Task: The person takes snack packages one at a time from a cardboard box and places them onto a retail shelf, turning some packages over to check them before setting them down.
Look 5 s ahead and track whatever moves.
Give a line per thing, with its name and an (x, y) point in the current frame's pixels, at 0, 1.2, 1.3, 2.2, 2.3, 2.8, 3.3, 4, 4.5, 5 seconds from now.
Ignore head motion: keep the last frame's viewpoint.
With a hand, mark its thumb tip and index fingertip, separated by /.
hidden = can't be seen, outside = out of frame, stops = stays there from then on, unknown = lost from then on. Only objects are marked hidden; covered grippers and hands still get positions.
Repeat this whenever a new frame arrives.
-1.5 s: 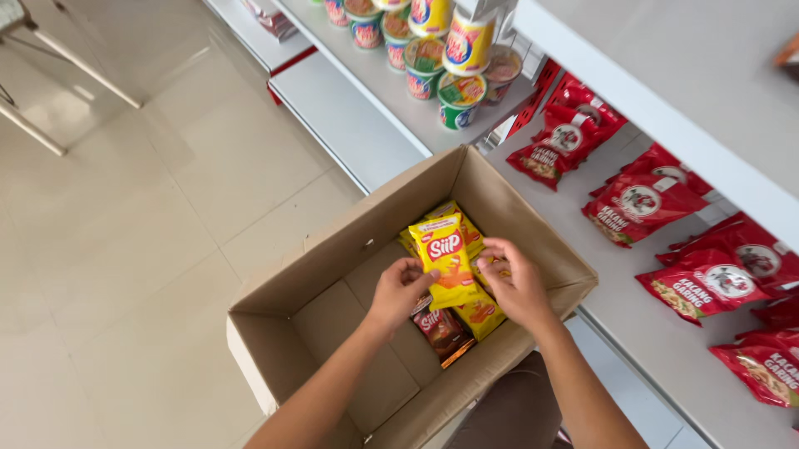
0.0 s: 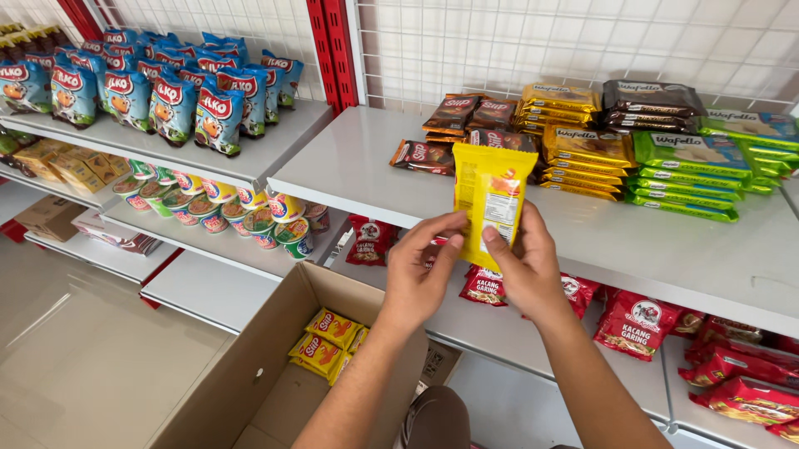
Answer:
yellow Siip snack packet: (491, 205) (464, 223) (464, 222) (466, 218) (457, 213) (402, 162) (392, 110) (410, 122) stops
left hand: (460, 238)/(465, 213) (442, 238)/(441, 221) (443, 239)/(443, 221) (434, 256)/(426, 223) (428, 253)/(417, 222) (376, 194)/(367, 175) (367, 120)/(363, 112) (385, 123)/(385, 121) (383, 132)/(383, 126) (387, 130)/(389, 124)
right hand: (484, 233)/(492, 194) (491, 236)/(483, 201) (491, 237)/(484, 203) (460, 243)/(464, 207) (450, 239)/(458, 203) (448, 194)/(442, 174) (428, 209)/(428, 204) (437, 222)/(437, 216) (444, 228)/(443, 218) (446, 230)/(444, 218)

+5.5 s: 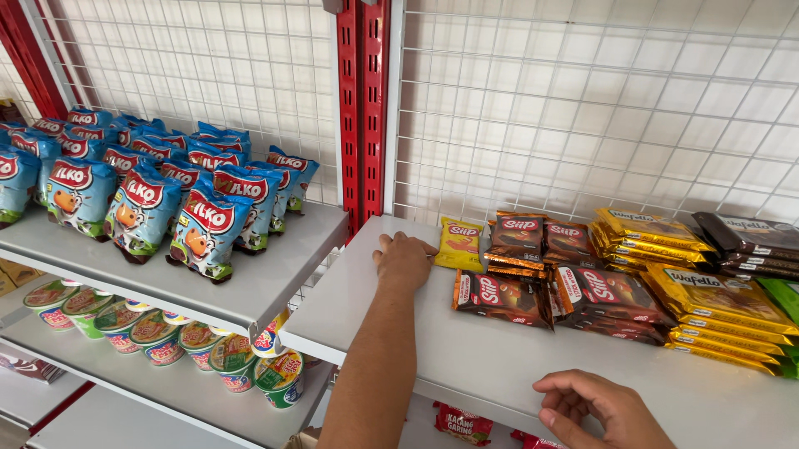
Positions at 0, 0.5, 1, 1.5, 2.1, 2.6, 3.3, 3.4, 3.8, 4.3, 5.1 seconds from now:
yellow Siip snack packet: outside outside outside outside outside outside outside outside outside outside (486, 406)
left hand: (433, 255)/(435, 249) (416, 258)/(425, 246) (442, 310)/(446, 309) outside outside outside outside outside outside outside outside/(484, 433)
right hand: (543, 416)/(535, 396) (542, 414)/(535, 395) (539, 404)/(529, 390) (527, 423)/(519, 402) outside outside outside outside outside outside outside/(565, 420)

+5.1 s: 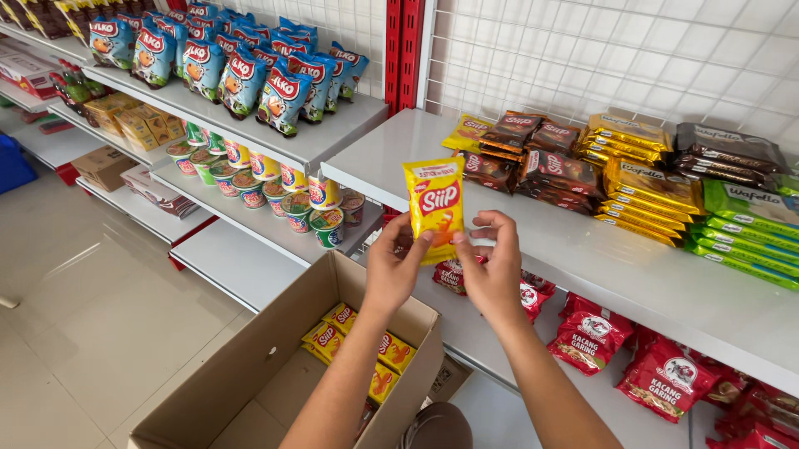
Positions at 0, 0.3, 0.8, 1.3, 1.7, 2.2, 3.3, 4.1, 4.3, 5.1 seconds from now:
yellow Siip snack packet: (437, 210) (461, 210) (469, 219) (457, 218) (453, 215) (458, 220) (457, 114) (480, 132) stops
left hand: (432, 234)/(427, 214) (442, 243)/(454, 221) (442, 246)/(438, 221) (437, 246)/(433, 224) (434, 244)/(430, 222) (441, 251)/(447, 232) (433, 119)/(431, 114) (453, 121)/(450, 116) (449, 133)/(452, 120) (453, 132)/(455, 115)
right hand: (462, 233)/(477, 216) (454, 245)/(463, 213) (466, 250)/(464, 225) (462, 254)/(465, 223) (452, 270)/(467, 222) (443, 263)/(461, 218) (449, 210)/(459, 205) (453, 226)/(467, 220) stops

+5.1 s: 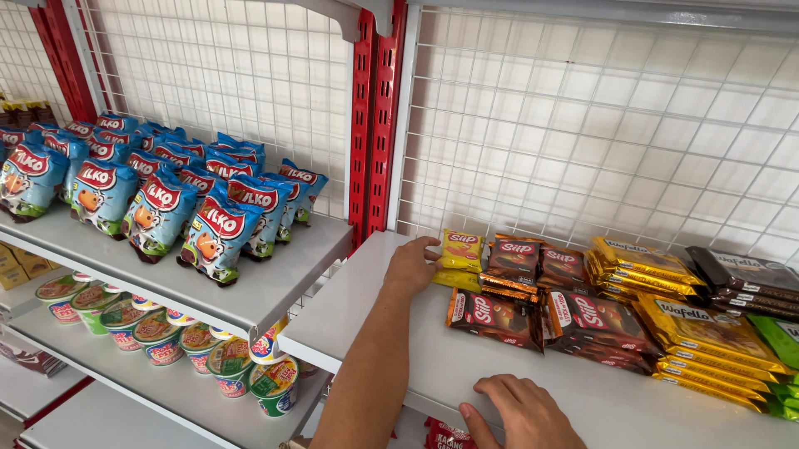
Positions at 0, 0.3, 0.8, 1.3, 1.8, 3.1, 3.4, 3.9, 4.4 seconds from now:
left hand: (439, 265)/(437, 243) (440, 269)/(438, 245) (440, 270)/(439, 248) (423, 269)/(426, 261) outside/(468, 446) outside outside outside outside
right hand: (466, 407)/(477, 392) (466, 409)/(478, 392) (465, 413)/(477, 395) (468, 411)/(480, 394) (460, 412)/(477, 404) outside outside outside outside

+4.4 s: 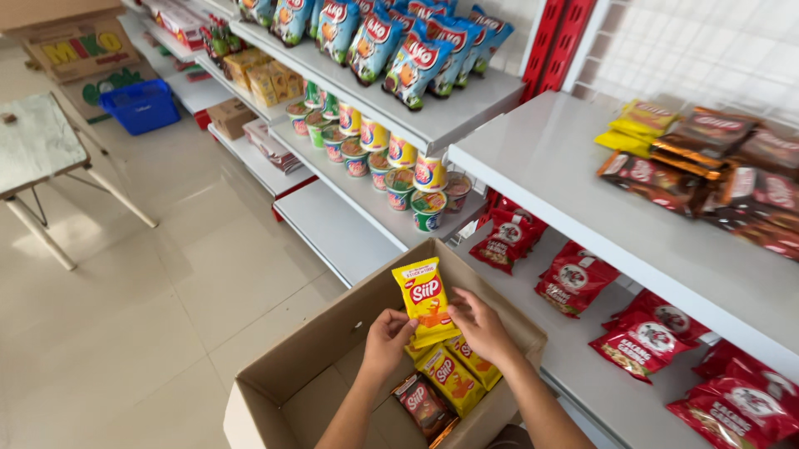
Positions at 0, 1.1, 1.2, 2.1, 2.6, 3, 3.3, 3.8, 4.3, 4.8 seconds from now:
yellow Siip snack packet: (426, 301) (751, 234) (773, 246) (768, 237) (775, 244) (778, 229) (778, 227) (773, 217) outside outside
left hand: (414, 320)/(407, 326) (722, 256)/(728, 224) (742, 251)/(751, 232) (740, 249)/(748, 233) (757, 256)/(774, 240) (751, 264)/(751, 241) (751, 260)/(747, 235) (757, 256)/(739, 226) (735, 254)/(743, 211) (733, 252)/(736, 219)
right hand: (450, 309)/(455, 289) (795, 259)/(785, 242) outside outside (746, 288)/outside outside (798, 283)/outside (728, 284)/(780, 242) (769, 283)/outside (767, 274)/outside

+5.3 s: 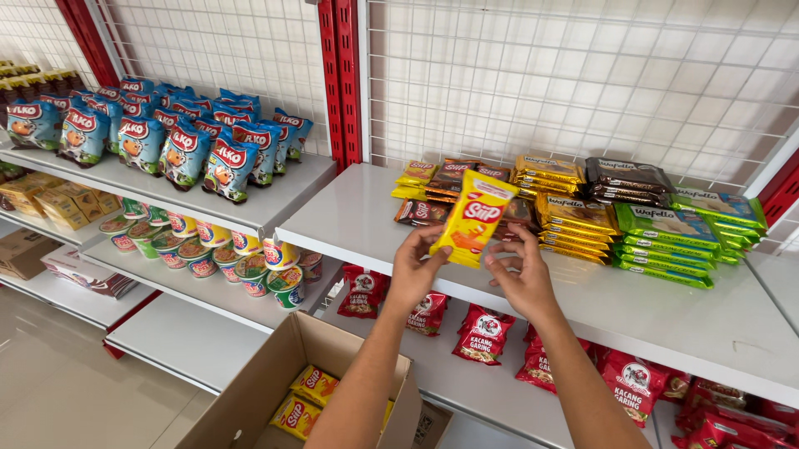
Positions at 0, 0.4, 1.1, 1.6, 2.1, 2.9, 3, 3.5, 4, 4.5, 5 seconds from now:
yellow Siip snack packet: (474, 218) (413, 193) (401, 140) (418, 157) (425, 169) stops
yellow Siip snack packet: (297, 415) (297, 415) (297, 415) (297, 415) (297, 415) (297, 415) (297, 415) (297, 415) (297, 415) (297, 415) (278, 429)
left hand: (453, 250)/(448, 227) (392, 222)/(386, 204) (384, 154)/(377, 150) (402, 163)/(395, 163) (407, 164)/(402, 171) (412, 202)/(415, 205) (412, 227)/(412, 227) (318, 382)/(321, 386) (272, 448)/(279, 444) (290, 436)/(289, 445) (282, 443)/(272, 443)
right hand: (488, 260)/(512, 226) (449, 262)/(451, 242) (428, 260)/(429, 255) (429, 262)/(431, 255) (427, 263)/(429, 256) (428, 260)/(428, 256) (426, 265)/(427, 261) (351, 355)/(349, 355) (334, 423)/(334, 425) stops

